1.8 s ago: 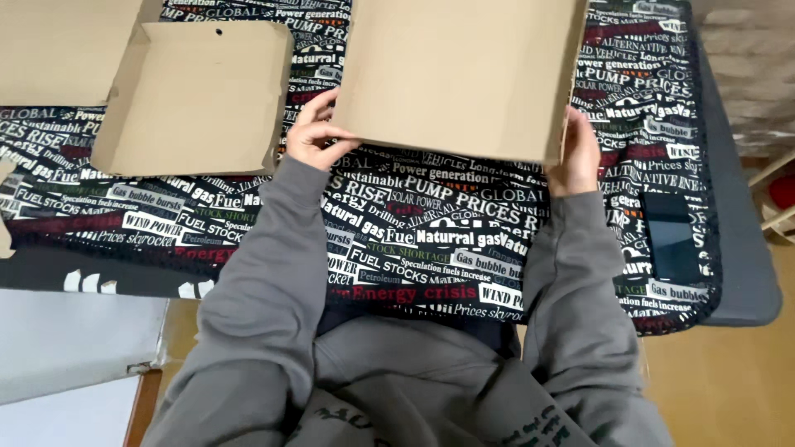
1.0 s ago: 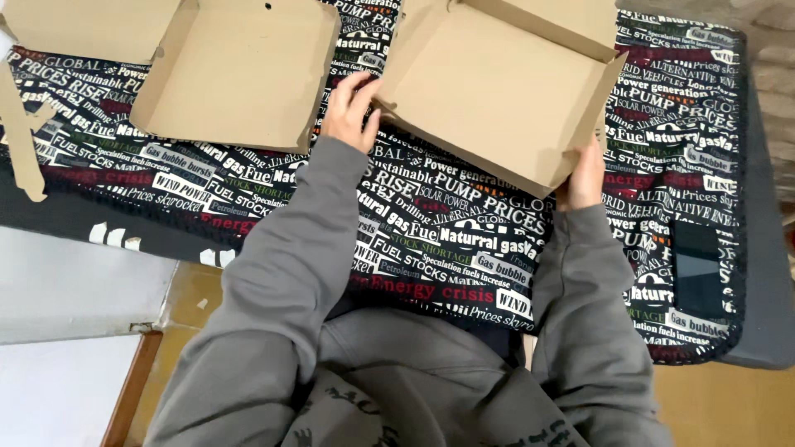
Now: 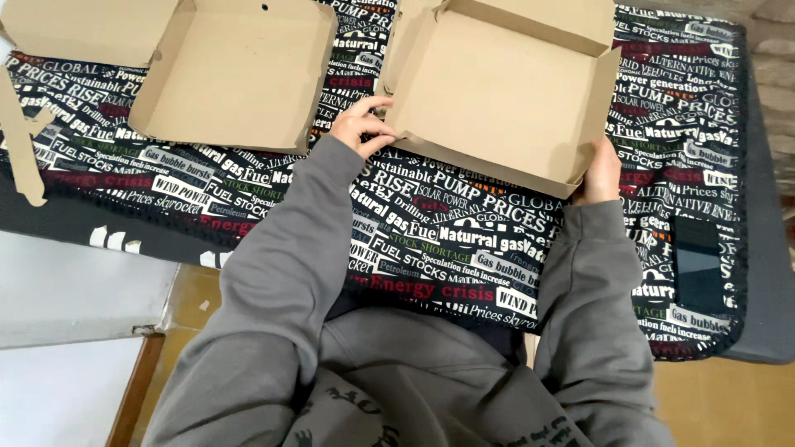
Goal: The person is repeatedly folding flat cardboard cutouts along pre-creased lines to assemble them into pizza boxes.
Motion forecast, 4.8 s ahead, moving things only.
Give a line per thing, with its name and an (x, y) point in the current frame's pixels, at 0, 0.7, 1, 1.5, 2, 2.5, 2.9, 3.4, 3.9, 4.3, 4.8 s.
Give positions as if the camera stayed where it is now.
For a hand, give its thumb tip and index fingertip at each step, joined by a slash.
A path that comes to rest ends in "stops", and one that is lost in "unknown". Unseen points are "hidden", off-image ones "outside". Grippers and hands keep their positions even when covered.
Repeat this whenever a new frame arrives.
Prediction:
brown cardboard pizza box tray: (499, 94) (508, 90) (495, 90) (515, 104) (515, 104) hidden hidden hidden hidden hidden hidden
cardboard pizza box half with a hole: (236, 75) (236, 75) (236, 75) (236, 69) (444, 50) (520, 65) (507, 85) (502, 89) (472, 83) (422, 133) (423, 139)
left hand: (389, 134)/(396, 130) (409, 149)/(406, 139) (405, 145)/(401, 106) (306, 104)/(300, 107) (365, 88)/(363, 101) (409, 91)/(391, 89) (419, 127)/(383, 121) (425, 140)/(395, 120) (346, 78)/(354, 79) (282, 75)/(296, 48) (310, 77)/(297, 56)
right hand: (590, 139)/(590, 132) (597, 134)/(587, 134) (585, 136)/(588, 125) (577, 138)/(580, 127) (634, 129)/(629, 114) (625, 139)/(619, 127) (591, 152)/(593, 147) (573, 139)/(579, 145) (571, 137)/(570, 130) (536, 149)/(533, 146) (536, 151)/(538, 138)

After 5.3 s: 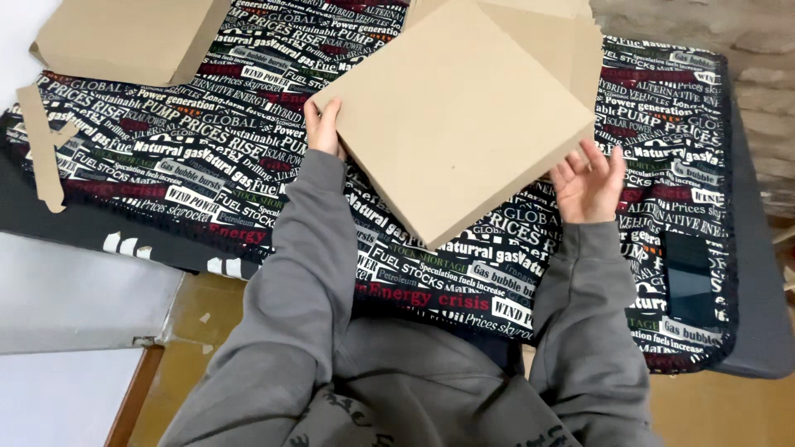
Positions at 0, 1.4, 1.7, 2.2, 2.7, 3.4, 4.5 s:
cardboard pizza box half with a hole: (452, 119) (110, 26) (115, 2) outside (112, 5) stops
plain cardboard pizza box half: (547, 43) (547, 43) (547, 43) (547, 43) (547, 43) (501, 34) (491, 92)
left hand: (340, 96)/(326, 91) (136, 79)/(119, 105) (158, 63)/(130, 66) (165, 45)/(158, 42) (330, 59)/(321, 37) (394, 92)/(399, 91) (409, 172)/(410, 171)
right hand: (609, 144)/(574, 141) (519, 167)/(504, 159) (520, 172)/(502, 160) (513, 186)/(501, 172) (507, 192)/(499, 175) (495, 183)/(495, 168) (517, 158)/(540, 162)

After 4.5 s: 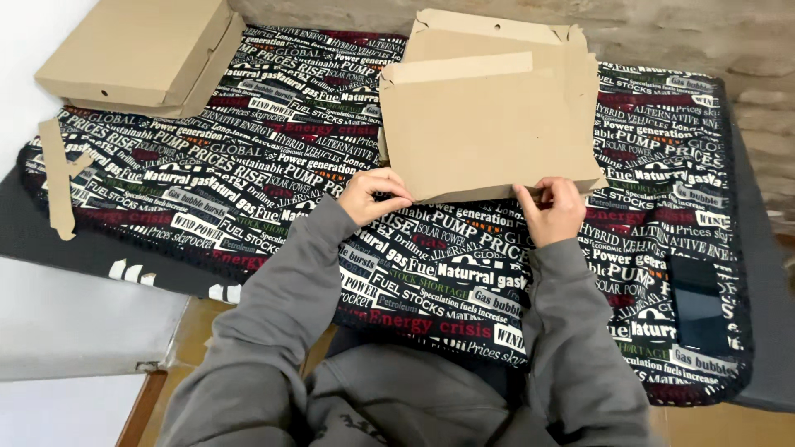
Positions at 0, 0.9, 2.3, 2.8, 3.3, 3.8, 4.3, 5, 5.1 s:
plain cardboard pizza box half: (482, 129) (482, 126) (464, 112) (466, 121) (472, 118) (452, 116) (279, 135) (232, 150) (232, 150)
cardboard pizza box half with a hole: (503, 40) (503, 40) (503, 40) (503, 40) (503, 40) (503, 40) (503, 40) (478, 99) (480, 101)
left hand: (408, 201)/(409, 200) (413, 195)/(408, 183) (381, 166)/(379, 139) (369, 181)/(369, 172) (399, 180)/(399, 157) (379, 161)/(376, 154) (284, 200)/(276, 203) (392, 144)/(390, 139) (396, 136)/(394, 140)
right hand: (516, 185)/(538, 189) (507, 188)/(521, 182) (528, 189)/(540, 181) (536, 184)/(545, 184) (529, 187)/(540, 182) (535, 185)/(565, 159) (522, 191)/(538, 169) (517, 195)/(522, 182) (517, 195)/(522, 182)

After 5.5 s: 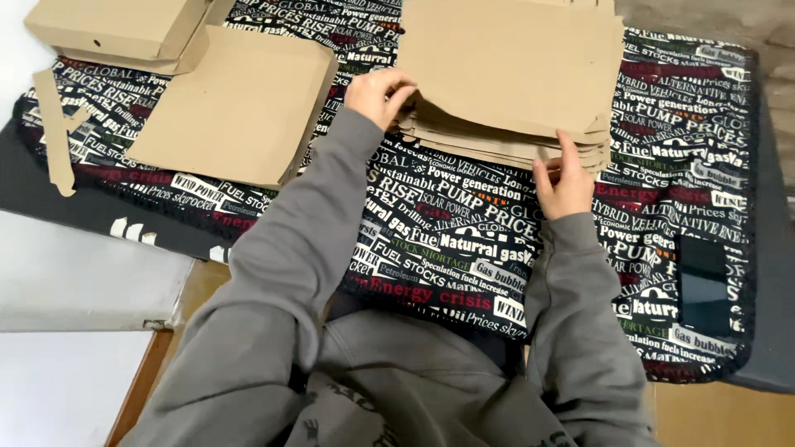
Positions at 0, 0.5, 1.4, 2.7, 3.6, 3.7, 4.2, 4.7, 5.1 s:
cardboard pizza box half with a hole: (507, 62) (478, 94) (448, 89) (461, 97) (488, 87) (497, 90) (495, 89) (492, 101) (466, 110)
left hand: (412, 93)/(414, 92) (399, 162)/(402, 158) (356, 138)/(351, 124) (443, 198)/(435, 196) (421, 178)/(415, 177) (423, 179)/(417, 179) (423, 182)/(417, 182) (409, 164)/(403, 160) (375, 154)/(372, 152)
right hand: (536, 161)/(554, 133) (535, 154)/(547, 154) (552, 165)/(555, 143) (460, 187)/(458, 185) (595, 151)/(617, 143) (612, 150)/(623, 140) (625, 149)/(619, 132) (601, 149)/(603, 141) (586, 153)/(594, 140)

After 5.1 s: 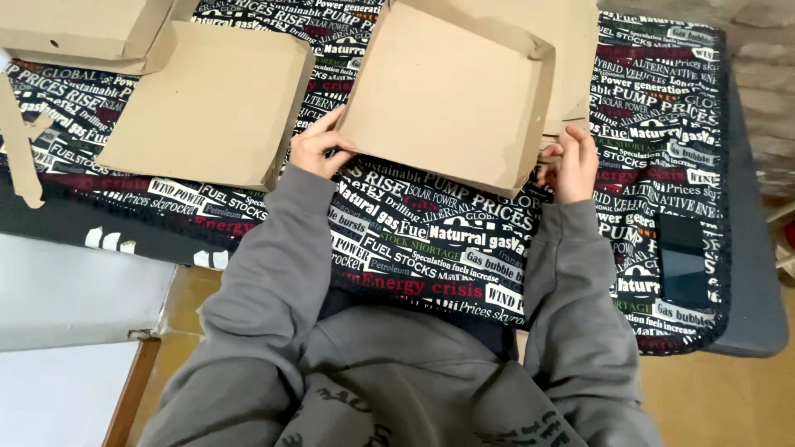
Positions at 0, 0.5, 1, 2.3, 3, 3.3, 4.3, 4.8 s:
plain cardboard pizza box half: (211, 104) (211, 104) (211, 104) (202, 106) (285, 73) (488, 77) (465, 97) (461, 95)
cardboard pizza box half with a hole: (447, 99) (434, 189) (426, 181) (456, 104) (456, 104) (456, 104) hidden hidden
left hand: (357, 148)/(354, 146) (316, 231)/(314, 231) (306, 234)/(302, 235) (339, 167)/(304, 128) (283, 155)/(271, 155) (349, 122)/(369, 107) (369, 148)/(347, 153) (370, 155)/(350, 153)
right hand: (566, 138)/(573, 124) (556, 142)/(561, 127) (567, 137)/(568, 132) (565, 134)/(579, 117) (595, 131)/(606, 117) (615, 136)/(615, 105) (531, 135)/(552, 127) (528, 134)/(543, 128)

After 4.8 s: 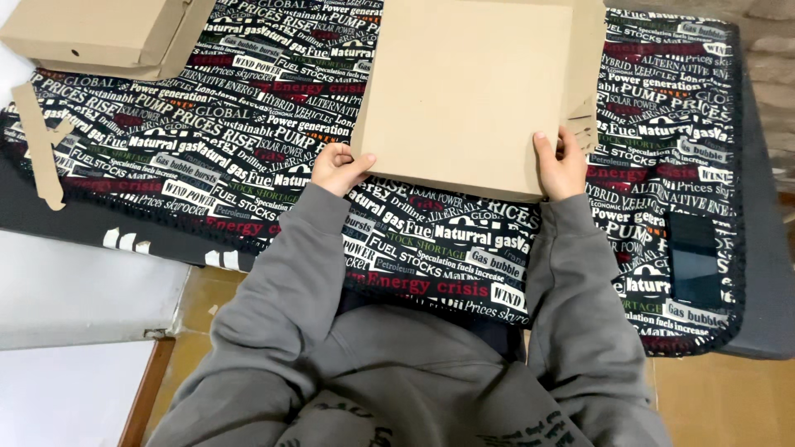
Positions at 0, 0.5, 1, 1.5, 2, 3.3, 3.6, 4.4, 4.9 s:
plain cardboard pizza box half: (466, 94) (459, 89) (412, 124) (402, 140) (412, 144) (434, 229) (431, 229) (462, 133) (340, 55)
left hand: (375, 155)/(356, 153) (372, 182)/(357, 141) (299, 65)/(313, 54) (294, 77)/(306, 69) (310, 83)/(304, 70) (376, 119)/(381, 115) (375, 118)/(388, 114) (340, 103)/(324, 76) (208, 86)/(214, 84)
right hand: (534, 132)/(550, 126) (545, 131)/(561, 114) (512, 150)/(516, 130) (501, 155)/(504, 132) (508, 154)/(510, 134) (553, 140)/(547, 114) (549, 138)/(531, 128) (605, 129)/(596, 137) (582, 126)/(562, 125)

